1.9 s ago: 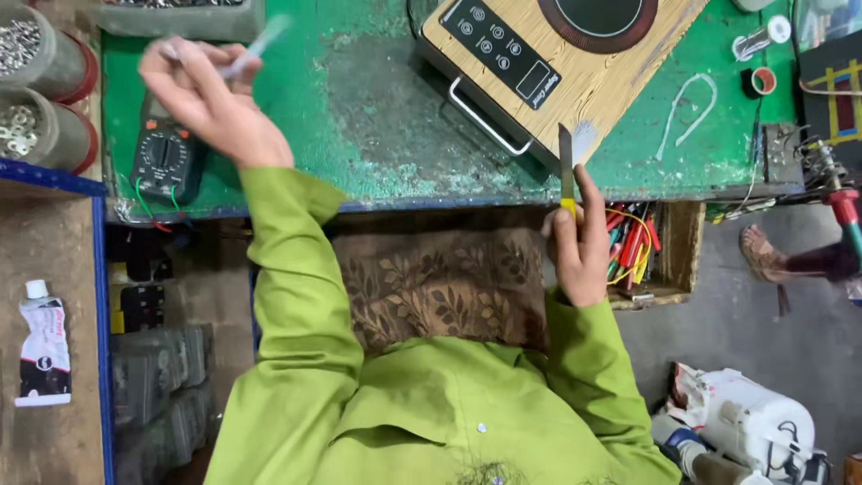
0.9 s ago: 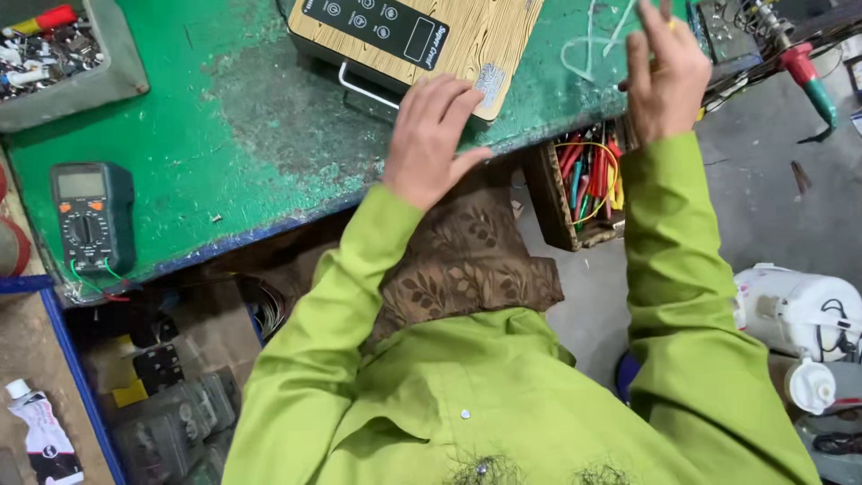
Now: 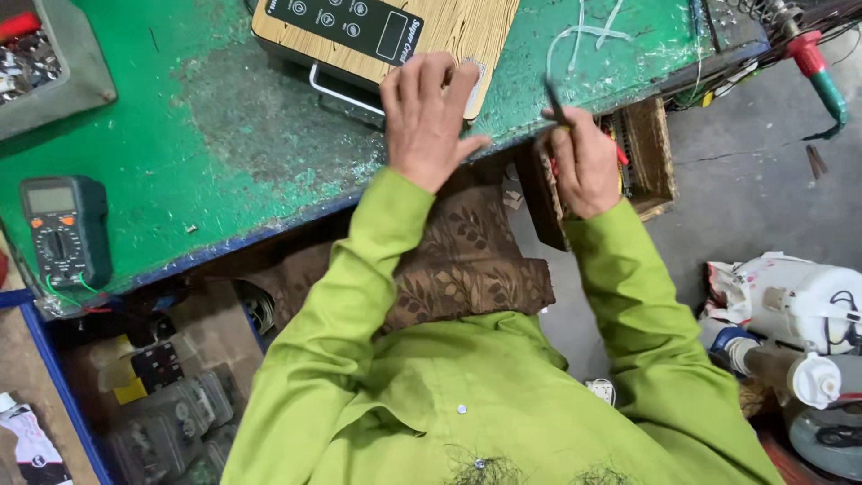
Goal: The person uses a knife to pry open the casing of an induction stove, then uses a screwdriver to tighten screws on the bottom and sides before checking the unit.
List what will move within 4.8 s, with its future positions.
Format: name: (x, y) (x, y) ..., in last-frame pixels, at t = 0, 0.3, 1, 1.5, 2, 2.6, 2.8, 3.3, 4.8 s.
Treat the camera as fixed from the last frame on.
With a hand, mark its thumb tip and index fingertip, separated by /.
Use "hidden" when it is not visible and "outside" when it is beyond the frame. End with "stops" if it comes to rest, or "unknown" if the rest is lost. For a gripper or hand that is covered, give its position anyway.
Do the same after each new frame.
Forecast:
yellow-handled knife: (556, 108) (550, 103) (484, 123) (479, 126) (553, 130) (539, 113) (539, 133) (546, 145) (601, 36)
left hand: (493, 141)/(467, 73) (482, 138)/(468, 89) (486, 152)/(466, 84) (479, 136)/(465, 89) (486, 129)/(462, 90) (496, 120)/(470, 66) (467, 147)/(476, 77) (438, 136)/(426, 59) (329, 147)/(300, 95)
right hand: (562, 131)/(554, 112) (557, 125)/(550, 116) (498, 117)/(507, 120) (499, 123)/(503, 132) (567, 137)/(560, 129) (535, 135)/(528, 122) (486, 143)/(498, 122) (521, 135)/(522, 152) (590, 43)/(588, 14)

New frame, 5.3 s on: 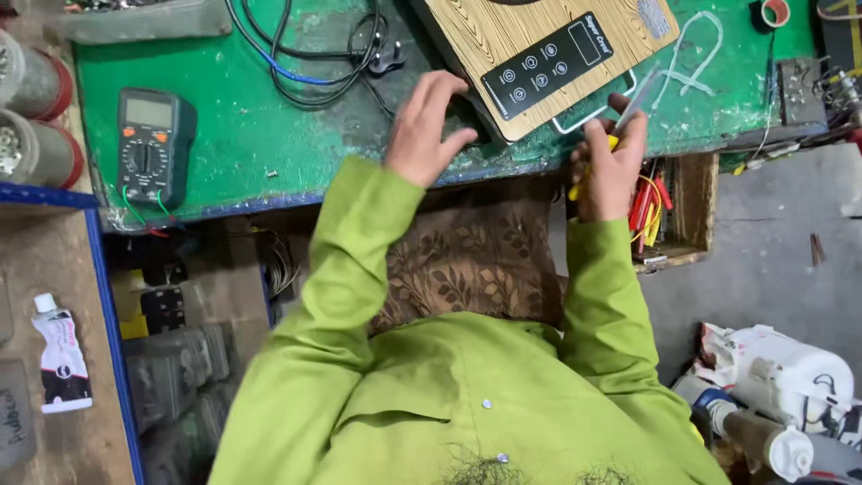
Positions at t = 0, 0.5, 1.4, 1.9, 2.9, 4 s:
wood-patterned induction stove: (545, 47) (549, 58) (566, 38) (550, 38) outside outside
yellow-handled knife: (617, 131) (605, 135) (831, 85) (676, 70) (627, 124) outside
translucent sealant strip: hidden (481, 167) (759, 68) outside stops
left hand: (477, 134)/(466, 89) (501, 258)/(501, 263) (611, 80)/(626, 9) (518, 195)/(527, 140) outside (369, 103)/(340, 32)
right hand: (593, 120)/(611, 99) (584, 127)/(600, 100) (851, 23)/outside (671, 58)/(661, 41) (609, 105)/(639, 82) outside

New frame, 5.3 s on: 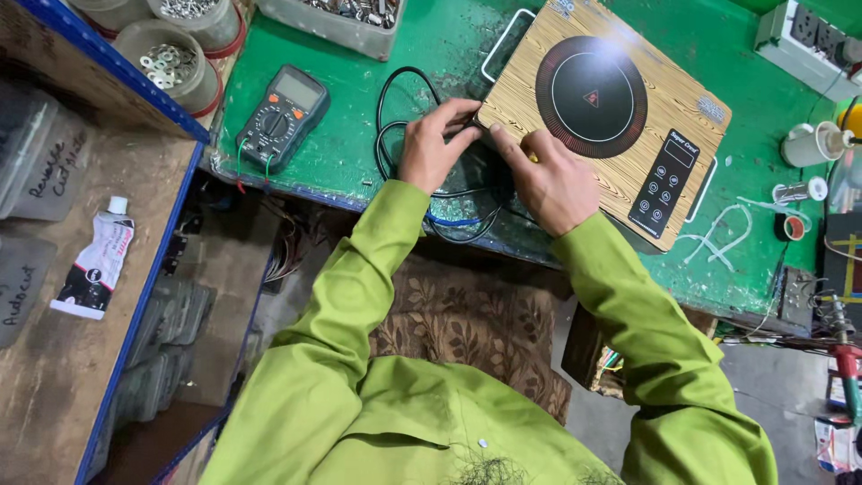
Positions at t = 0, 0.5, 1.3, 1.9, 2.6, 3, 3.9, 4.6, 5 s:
yellow-handled knife: (525, 154) (526, 154) (587, 198) (563, 176) (571, 183) (560, 180) (565, 177) (596, 194) (555, 170)
left hand: (480, 131)/(481, 101) (479, 129)/(480, 104) (482, 139)/(479, 105) (494, 130)/(478, 112) (501, 141)/(473, 110) (467, 111)/(464, 113) (526, 159)/(511, 94) (531, 161)/(513, 96) (517, 161)/(511, 95)
right hand: (518, 159)/(496, 135) (517, 157)/(495, 133) (586, 207)/(557, 175) (586, 205)/(567, 175) (592, 213)/(580, 184) (582, 211)/(569, 180) (569, 187)/(548, 161) (588, 199)/(569, 174) (554, 175)/(534, 149)

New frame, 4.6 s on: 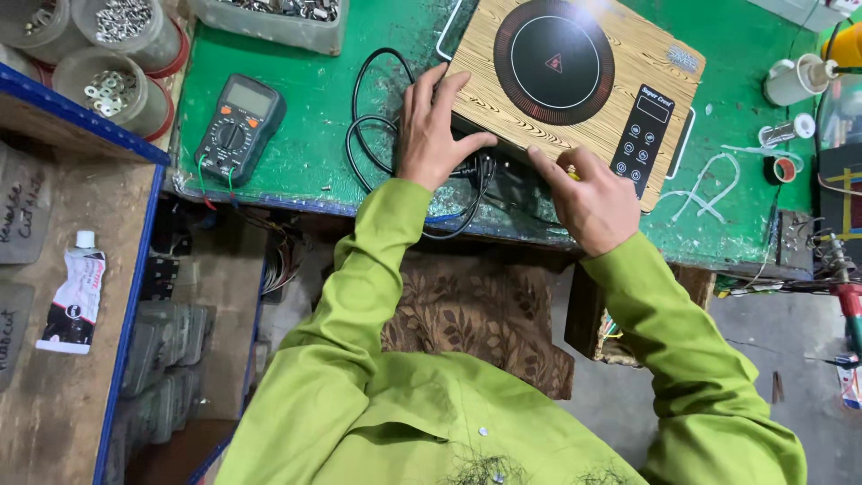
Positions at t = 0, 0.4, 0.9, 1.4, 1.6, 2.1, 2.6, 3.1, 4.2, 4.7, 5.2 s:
yellow-handled knife: (563, 166) (518, 147) (572, 188) (544, 167) (506, 146) (490, 132) (502, 136) (484, 127) (449, 119) (437, 105) (500, 177)
left hand: (496, 140)/(467, 76) (483, 142)/(464, 75) (508, 140)/(467, 75) (416, 117)/(424, 56) (454, 118)/(436, 86) (444, 115)/(438, 90) (444, 115)/(438, 88) (449, 125)/(437, 90) (431, 104)/(427, 100) (426, 106)/(424, 102) (431, 99)/(425, 101)
right hand: (556, 172)/(533, 149) (518, 152)/(493, 128) (610, 217)/(585, 193) (575, 196)/(552, 168) (526, 166)/(509, 143) (492, 138)/(461, 112) (498, 141)/(468, 115) (476, 132)/(449, 107) (461, 156)/(455, 115) (459, 153)/(442, 106) (494, 192)/(497, 155)

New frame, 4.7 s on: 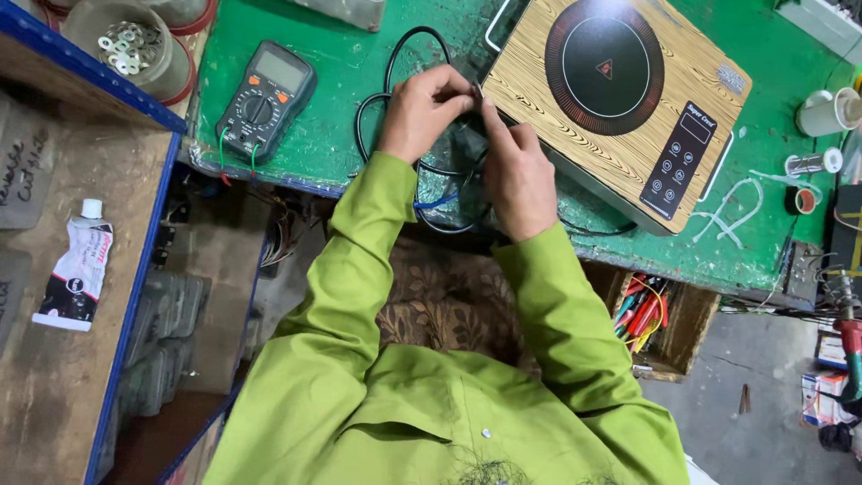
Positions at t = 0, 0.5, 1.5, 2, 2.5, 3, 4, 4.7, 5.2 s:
wood-patterned induction stove: (616, 101) (619, 106) (619, 106) (634, 97) (612, 99) (596, 97) (637, 89) (660, 111) (660, 111)
yellow-handled knife: (482, 101) (549, 188) (613, 229) (743, 263) (789, 252) (796, 153) (738, 230) (786, 221) (743, 192)
left hand: (470, 101)/(469, 96) (478, 95)/(471, 96) (416, 62)/(425, 78) (522, 94)/(501, 42) outside outside outside outside (627, 385)/(555, 333)
right hand: (497, 154)/(488, 104) (533, 201)/(542, 163) (571, 240)/(588, 206) (675, 250)/(683, 235) (697, 254)/(703, 238) (735, 164)/(749, 144) (669, 223)/(686, 208) (716, 225)/(725, 212) (715, 209)/(730, 193)

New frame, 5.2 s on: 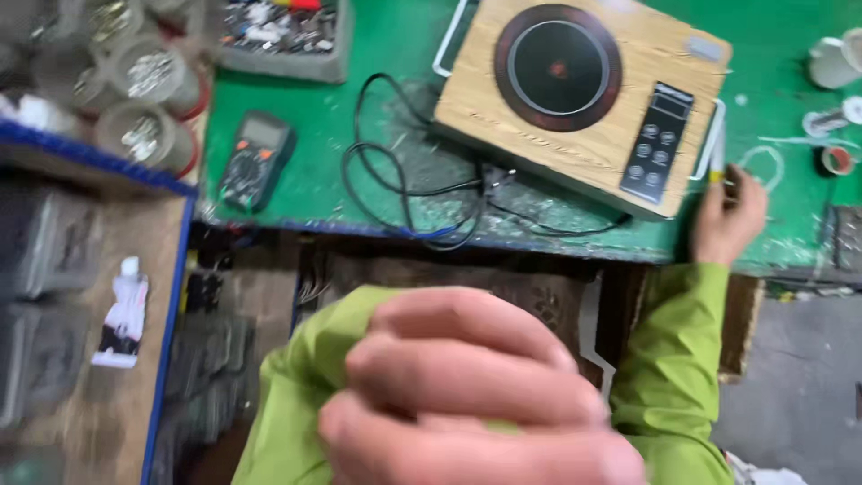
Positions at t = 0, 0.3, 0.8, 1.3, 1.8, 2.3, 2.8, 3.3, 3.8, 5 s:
wood-patterned induction stove: (582, 94) (582, 94) (582, 94) (594, 113) (616, 104) (623, 102) (642, 186) (544, 146) (512, 155) (715, 234)
yellow-handled knife: (717, 162) (714, 166) (740, 176) (740, 176) (740, 176) (740, 176) (740, 176) (740, 176) (740, 176) hidden
black power cord with plug: (420, 186) (420, 186) (420, 186) (414, 180) (389, 160) (377, 154) (397, 183) stops
left hand: (344, 347)/(324, 314) (292, 391)/(285, 367) (397, 263)/(422, 281) (490, 233)/(491, 183) (440, 198)/(447, 173) (450, 210)/(457, 145) (537, 198)/(526, 178) (469, 142)/(481, 127) (404, 165)/(425, 141) (543, 244)/(534, 196)
right hand: (717, 183)/(730, 164) (722, 188)/(729, 169) (746, 205)/(756, 182) (700, 160)/(693, 158) (755, 108)/(755, 115) (806, 51)/(774, 80) (660, 273)/(691, 262) (502, 396)/(507, 329) (488, 391)/(491, 334) (773, 303)/(766, 272)

